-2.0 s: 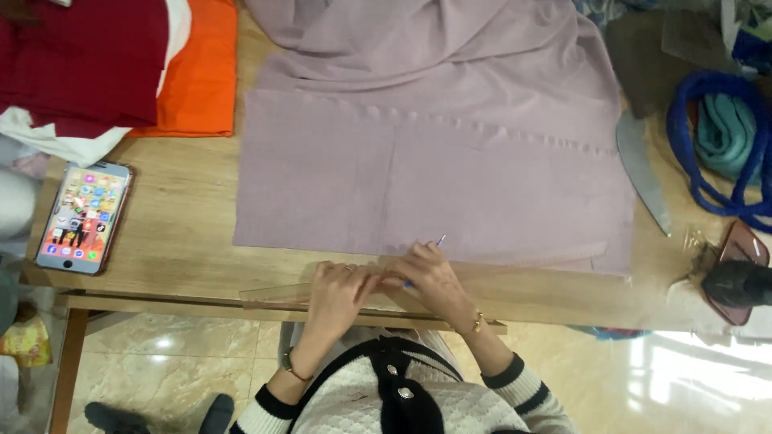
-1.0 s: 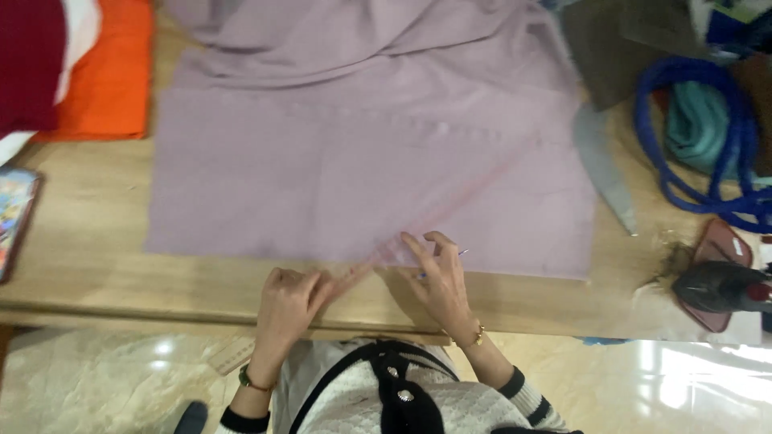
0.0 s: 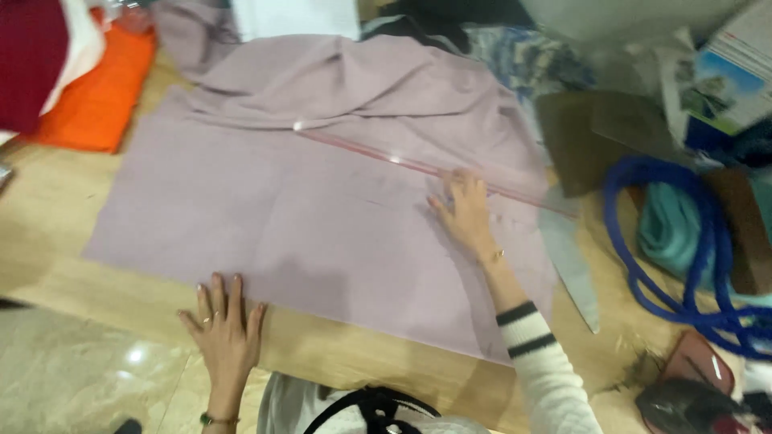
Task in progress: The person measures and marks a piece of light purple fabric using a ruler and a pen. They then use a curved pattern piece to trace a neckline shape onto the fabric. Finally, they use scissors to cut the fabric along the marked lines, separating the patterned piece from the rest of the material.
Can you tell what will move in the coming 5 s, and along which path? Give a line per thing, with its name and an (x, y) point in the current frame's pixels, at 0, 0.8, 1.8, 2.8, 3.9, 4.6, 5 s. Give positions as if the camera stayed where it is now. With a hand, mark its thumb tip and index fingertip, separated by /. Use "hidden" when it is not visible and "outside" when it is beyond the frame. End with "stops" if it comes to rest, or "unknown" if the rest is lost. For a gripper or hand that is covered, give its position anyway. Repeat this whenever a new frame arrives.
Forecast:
clear ruler with red markings: (437, 169) (497, 192) stops
blue pen: (486, 195) (177, 273) (15, 231) (86, 220) (86, 220) (86, 220) hidden
light purple fabric: (344, 187) (344, 187) (344, 187) (335, 194) (330, 218) (330, 211) (323, 201)
left hand: (263, 306)/(239, 278) (177, 298)/(179, 290) (29, 248)/(18, 243) (407, 207)/(401, 174) (404, 214)/(397, 190) stops
right hand: (433, 199)/(438, 174) (213, 295)/(204, 273) (263, 313)/(258, 290) (449, 134)/(456, 109) (409, 162)/(409, 159) (406, 148)/(420, 152) (522, 246)/(541, 228)

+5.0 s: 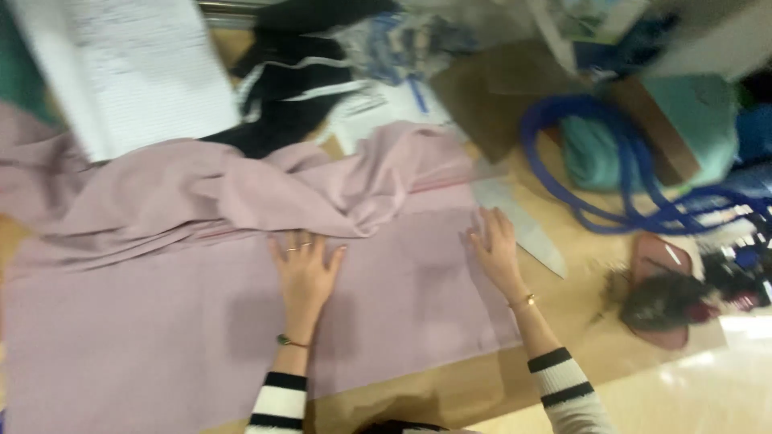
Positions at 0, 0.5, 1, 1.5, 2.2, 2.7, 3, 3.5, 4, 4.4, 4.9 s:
brown rounded pressing pad: (495, 96) (495, 96) (488, 98) (489, 84) (556, 252) (591, 254) (611, 251) (687, 187) (669, 115) (665, 121) (659, 128)
left hand: (343, 251)/(324, 235) (339, 253)/(317, 238) (337, 254)/(314, 242) (342, 252)/(323, 235) (334, 257)/(315, 238) (342, 252)/(321, 236) (342, 252)/(321, 235) (343, 251)/(322, 235) (346, 251)/(326, 235) (386, 271)/(383, 261) (398, 301)/(402, 286)
right hand: (469, 232)/(479, 208) (513, 221)/(517, 204) (495, 134)/(489, 146) (502, 95)/(497, 109) (604, 281)/(602, 282) (651, 293)/(641, 285) (681, 284)/(672, 276) (765, 240)/(743, 228) (692, 159)/(679, 158) (548, 214)/(546, 205) (439, 363)/(427, 333)

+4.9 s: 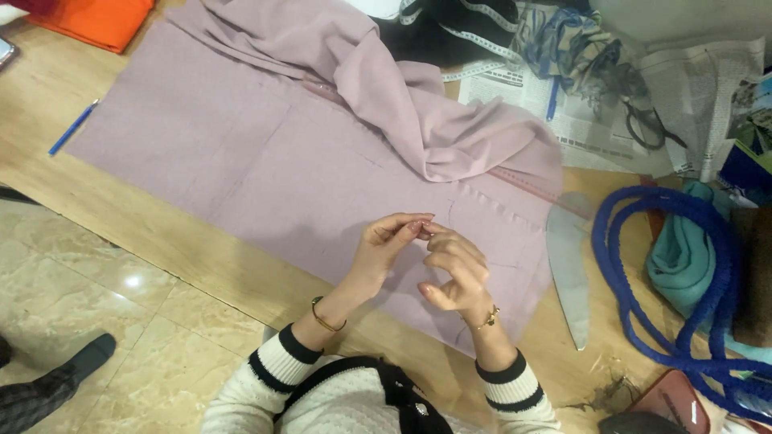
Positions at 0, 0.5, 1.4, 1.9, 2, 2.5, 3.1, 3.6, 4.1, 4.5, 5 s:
large dark tailor's scissors: (639, 118) (639, 118) (639, 118) (639, 118) (639, 118) (631, 128) (632, 132) (667, 106) (747, 199) outside outside
left hand: (418, 223)/(430, 216) (426, 227)/(438, 220) (436, 235)/(443, 231) (430, 260)/(438, 236) (424, 265)/(433, 234) (422, 274)/(433, 242) (426, 273)/(437, 241) (425, 269)/(436, 239) (423, 284)/(429, 248) (404, 348)/(426, 314) (402, 368)/(432, 342)
right hand: (419, 289)/(424, 264) (428, 279)/(431, 267) (434, 266)/(436, 263) (564, 201)/(559, 192) (619, 168)/(617, 159) (657, 138)/(658, 129) (648, 149)/(666, 144) (708, 142)/(734, 134) (719, 272)/(740, 281) outside/(635, 408) outside/(389, 433)

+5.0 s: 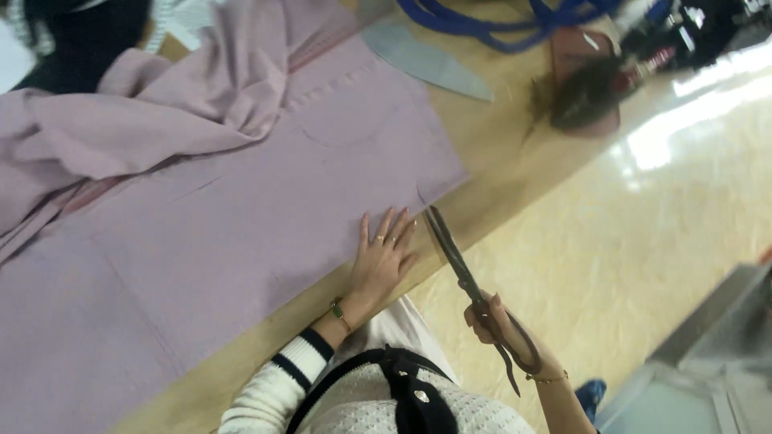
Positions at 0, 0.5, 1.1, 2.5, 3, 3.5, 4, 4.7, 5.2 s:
light purple fabric: (187, 205) (187, 205) (187, 205) (187, 205) (222, 165) (240, 157) (247, 151) stops
large dark tailor's scissors: (470, 287) (470, 281) (466, 273) (442, 269) (428, 261) (417, 252) (411, 249) (403, 236) (395, 224)
left hand: (419, 257)/(414, 220) (428, 247)/(421, 216) (428, 246)/(422, 214) (424, 246)/(417, 208) (414, 232)/(411, 198) (387, 211)/(394, 192) (379, 200)/(390, 187) (361, 176)/(384, 177) (353, 168)/(379, 172)
right hand: (493, 295)/(457, 299) (485, 280)/(452, 290) (476, 273)/(454, 288) (446, 267)/(429, 289) (433, 262)/(416, 281) (420, 250)/(402, 269) (413, 242)/(392, 266) (403, 230)/(379, 249) (402, 220)/(372, 236)

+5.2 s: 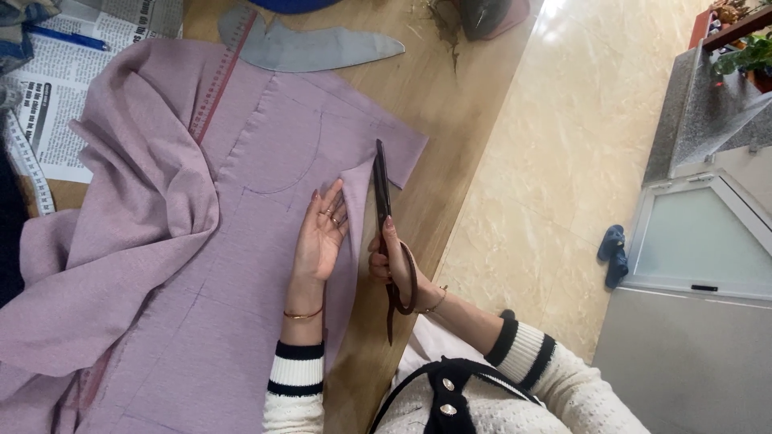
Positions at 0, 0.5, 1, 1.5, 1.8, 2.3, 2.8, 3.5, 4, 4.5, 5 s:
light purple fabric: (205, 241) (206, 240) (207, 242) (208, 242) (209, 242) (208, 241) (208, 240) (200, 250) (225, 231) stops
large dark tailor's scissors: (385, 223) (376, 214) (370, 206) (370, 204) (370, 200) (370, 195) (369, 189) (389, 198) (458, 152) (441, 111) (435, 106)
left hand: (314, 198)/(340, 184) (312, 194)/(339, 180) (305, 193)/(334, 178) (303, 191)/(332, 177) (303, 192)/(330, 177) (302, 191)/(328, 177) (302, 192)/(327, 178) (321, 194)/(334, 177) (396, 190)/(387, 159) (372, 145)/(334, 129) (373, 142)/(334, 128)
right hand: (389, 218)/(372, 247) (377, 207)/(361, 235) (373, 199)/(356, 226) (374, 197)/(354, 223) (371, 191)/(352, 218) (373, 188)/(350, 214) (372, 180)/(349, 207) (399, 188)/(370, 214) (460, 131)/(459, 187) (455, 113)/(443, 131) (449, 108)/(437, 127)

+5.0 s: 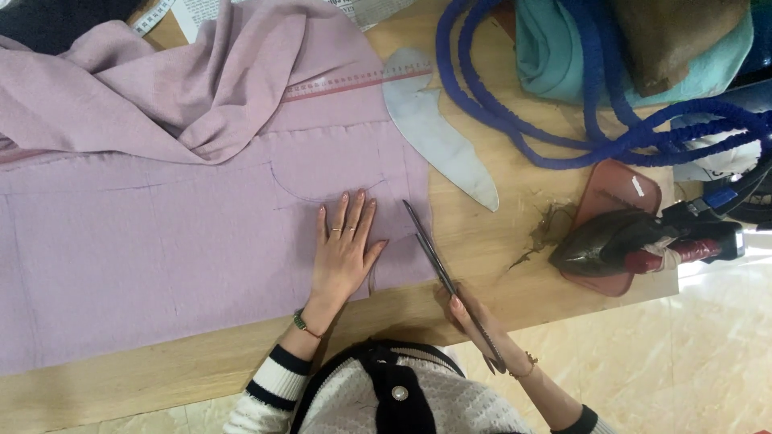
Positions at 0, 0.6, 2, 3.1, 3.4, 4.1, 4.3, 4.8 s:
large dark tailor's scissors: (448, 281) (445, 282) (433, 248) (451, 137) (448, 141) (435, 151) (438, 152) (427, 167)
left hand: (386, 242)/(372, 202) (387, 242)/(372, 201) (402, 241)/(381, 201) (394, 223)/(403, 201) (398, 222)/(402, 201) stops
right hand: (452, 298)/(433, 294) (448, 289)/(455, 311) (438, 254)/(431, 280) (474, 148)/(446, 150) (471, 150)/(446, 152) (443, 170)/(450, 161) (443, 168)/(450, 162) (432, 183)/(452, 177)

